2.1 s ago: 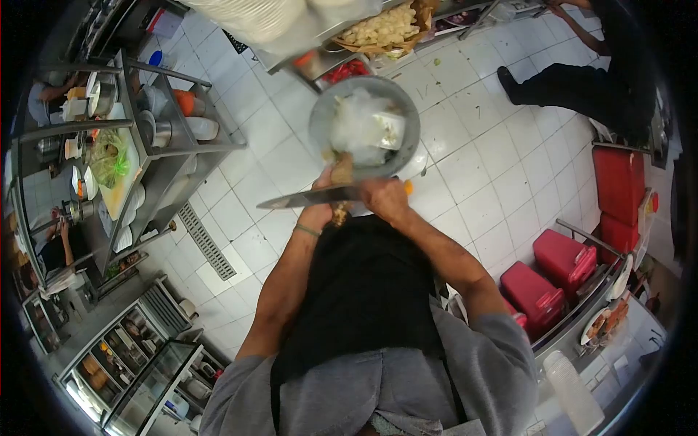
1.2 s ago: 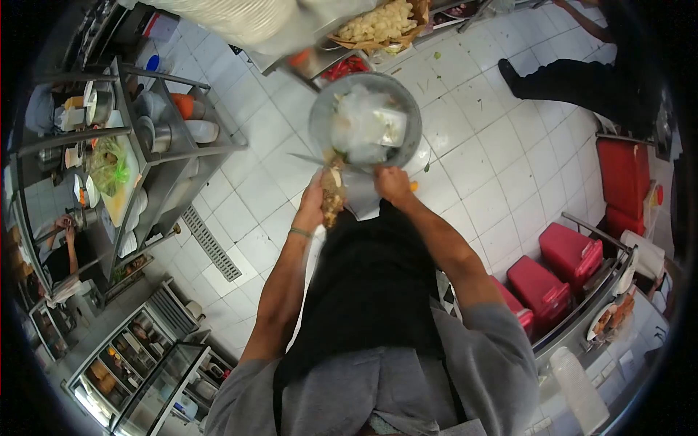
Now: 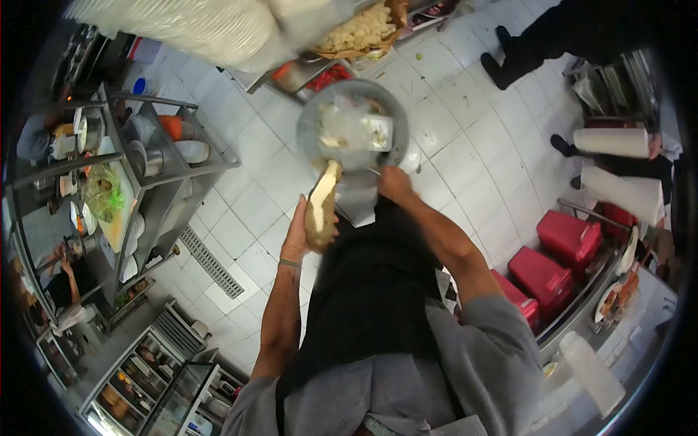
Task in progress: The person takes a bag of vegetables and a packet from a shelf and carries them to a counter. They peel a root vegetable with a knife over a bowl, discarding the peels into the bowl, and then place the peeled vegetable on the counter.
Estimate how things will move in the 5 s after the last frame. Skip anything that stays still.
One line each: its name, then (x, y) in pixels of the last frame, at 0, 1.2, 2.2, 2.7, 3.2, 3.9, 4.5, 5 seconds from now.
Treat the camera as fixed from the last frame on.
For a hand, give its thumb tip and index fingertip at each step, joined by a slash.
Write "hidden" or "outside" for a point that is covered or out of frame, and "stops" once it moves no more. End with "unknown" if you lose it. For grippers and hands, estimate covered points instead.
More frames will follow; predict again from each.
large knife with yellow handle: (365, 168) (323, 204) (322, 199) (320, 194) (342, 178) (330, 201) (360, 174) (358, 174)
left hand: (305, 196)/(331, 201) (338, 213)/(334, 201) (330, 214)/(327, 206) (328, 221)/(324, 208) (327, 224)/(322, 213) (341, 226)/(332, 213) (338, 230)/(329, 216) (333, 230)/(329, 216)
right hand: (379, 176)/(384, 175) (360, 198)/(363, 197) (352, 194)/(357, 193) (350, 190)/(356, 189) (373, 185)/(374, 183) (363, 195)/(367, 193) (384, 179)/(385, 178) (383, 180)/(385, 179)

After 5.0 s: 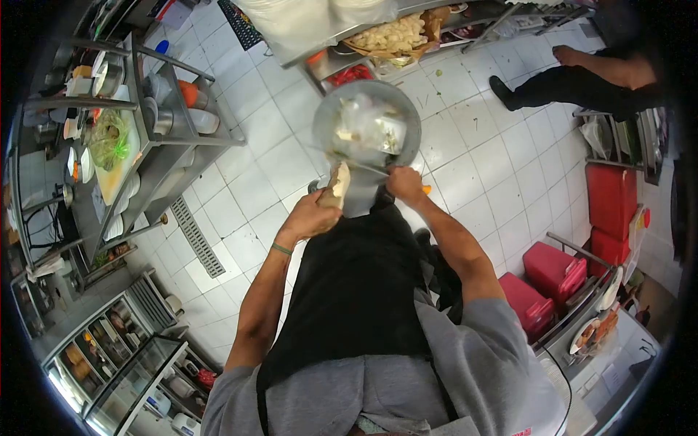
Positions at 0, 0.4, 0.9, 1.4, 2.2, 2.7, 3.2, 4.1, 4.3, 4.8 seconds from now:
brown root vegetable: (335, 190) (337, 194) (326, 194) (331, 194) (350, 197) (345, 198) (343, 197) (340, 198) (337, 199) (347, 198)
large knife with yellow handle: (369, 168) (346, 165) (381, 169) (383, 176) (345, 199) (348, 189) (363, 175) (375, 171) (377, 166) (357, 165)
left hand: (341, 213)/(337, 200) (338, 218)/(330, 189) (311, 193)/(319, 185) (327, 181)/(341, 187) (344, 177)/(365, 190) (338, 179)/(358, 190) (336, 182)/(358, 193) (331, 182)/(353, 193) (329, 183)/(350, 196) (342, 181)/(361, 196)
right hand: (392, 177)/(393, 177) (375, 176)/(377, 176) (391, 175)/(397, 179) (395, 179)/(402, 181) (381, 193)/(383, 191) (383, 189)/(385, 187) (389, 178)/(392, 178) (392, 180)/(395, 179) (395, 176)/(395, 176) (381, 171)/(382, 172)

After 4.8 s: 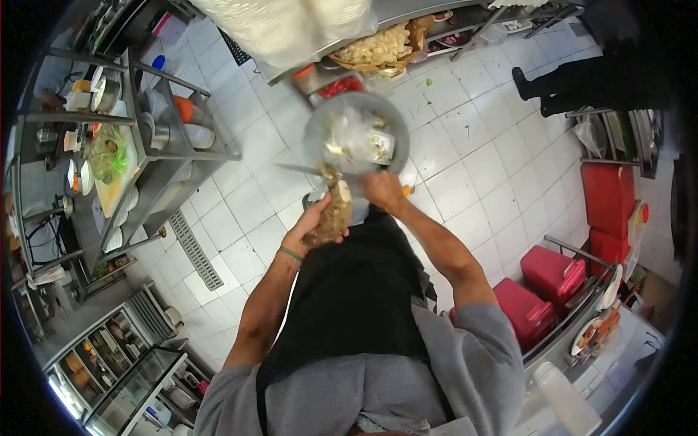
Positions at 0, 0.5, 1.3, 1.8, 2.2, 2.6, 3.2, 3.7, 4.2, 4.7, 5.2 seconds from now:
brown root vegetable: (334, 209) (333, 218) (333, 214) (342, 211) (353, 209) (348, 212) (345, 210) (344, 209) (345, 202) (349, 204) (350, 207)
large knife with yellow handle: (344, 177) (342, 180) (381, 177) (345, 210) (356, 203) (365, 189) (356, 188) (371, 169) (338, 206) (343, 197) (353, 184)
left hand: (328, 193)/(347, 207) (328, 200)/(346, 214) (339, 212)/(329, 194) (326, 202)/(344, 202) (341, 200)/(358, 202) (339, 200)/(356, 202) (335, 200)/(353, 200) (337, 200)/(352, 206) (332, 192)/(350, 195) (337, 192)/(354, 195) (339, 193)/(353, 195)
right hand: (367, 182)/(369, 183) (365, 190)/(367, 190) (397, 184)/(401, 182) (374, 208)/(380, 206) (380, 201)/(386, 201) (389, 189)/(391, 191) (381, 190)/(383, 190) (385, 180)/(387, 180) (366, 206)/(370, 203) (369, 197)/(373, 196) (377, 188)/(378, 188)

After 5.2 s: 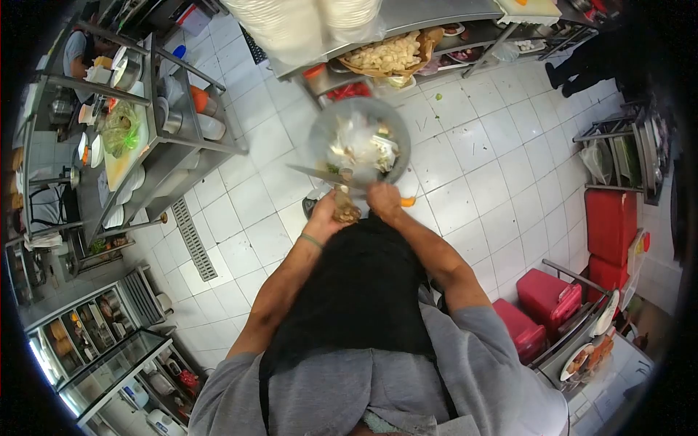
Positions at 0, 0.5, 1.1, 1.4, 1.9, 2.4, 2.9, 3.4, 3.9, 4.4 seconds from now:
brown root vegetable: (345, 204) (335, 198) (287, 209) (252, 215) (215, 228) (210, 247) (221, 250) (201, 219) (221, 196) (297, 163)
large knife with yellow handle: (349, 182) (381, 175) (410, 200) (391, 185) (164, 175) (113, 153) stops
vegetable peeler on a colorful chain: hidden hidden hidden hidden hidden hidden hidden hidden (266, 121) (330, 166)
left hand: (335, 190)/(349, 193) (324, 191)/(341, 195) (272, 204)/(292, 201) (241, 215)/(256, 209) (208, 232)/(216, 224) (205, 252)/(212, 246) (214, 247)/(221, 250) (192, 216)/(202, 218) (211, 192)/(222, 193) (286, 155)/(292, 155)
right hand: (373, 189)/(375, 190) (392, 183)/(398, 185) (420, 207)/(426, 210) (413, 204)/(419, 205) (189, 188)/(183, 177) (118, 174)/(117, 163) (246, 113)/(249, 111) (282, 71)/(288, 64) (264, 115)/(266, 113) (339, 164)/(338, 169)

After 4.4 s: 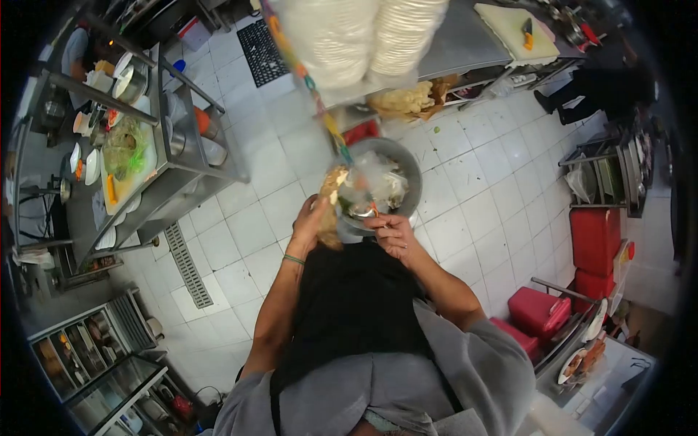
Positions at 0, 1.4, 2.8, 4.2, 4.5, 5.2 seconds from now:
brown root vegetable: (330, 206) (356, 230) (343, 230) (348, 232) (352, 246) (341, 231)
vegetable peeler on a colorful chain: (371, 214) (381, 183) (349, 216) (356, 214) (369, 194) (351, 202)
left hand: (323, 199)/(322, 196) (348, 214)/(363, 220) (332, 214)/(344, 215) (331, 217)/(348, 221) (343, 225)/(359, 231) (332, 209)/(344, 211)
right hand: (379, 211)/(380, 217) (390, 174)/(399, 170) (351, 192)/(359, 186) (371, 190)/(379, 188) (382, 178)/(392, 177) (357, 188)/(360, 187)

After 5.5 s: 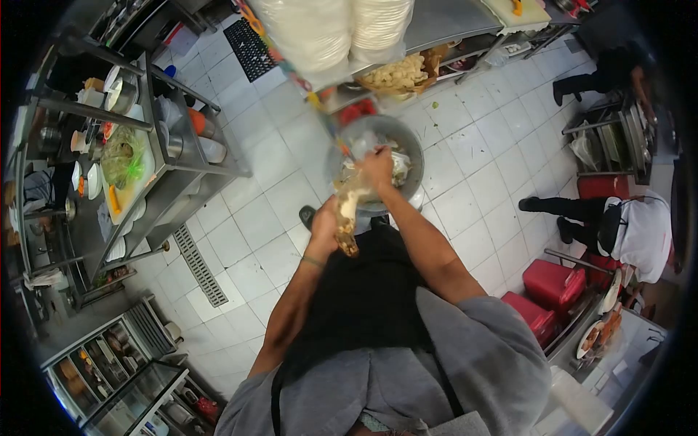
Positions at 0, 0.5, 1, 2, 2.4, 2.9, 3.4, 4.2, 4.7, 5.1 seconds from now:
vegetable peeler on a colorful chain: (361, 169) (348, 190) (367, 179) (369, 172) (367, 170) (361, 175) (362, 190) (375, 163) (352, 182) (376, 166)
left hand: (333, 197)/(346, 200) (327, 188)/(340, 189) (340, 193)/(341, 196) (338, 195)/(351, 199) (334, 195)/(350, 198) (326, 197)/(336, 196) (333, 198)/(352, 206) (333, 200)/(351, 203) (339, 206)/(351, 206) (323, 209)/(341, 208)
right hand: (368, 152)/(376, 149) (359, 163)/(363, 163) (377, 165)/(379, 165) (381, 159)/(389, 157) (381, 156)/(390, 154) (374, 156)/(383, 153) (379, 161)/(386, 159) (388, 143)/(391, 144) (363, 162)/(367, 161) (389, 145)/(388, 149)

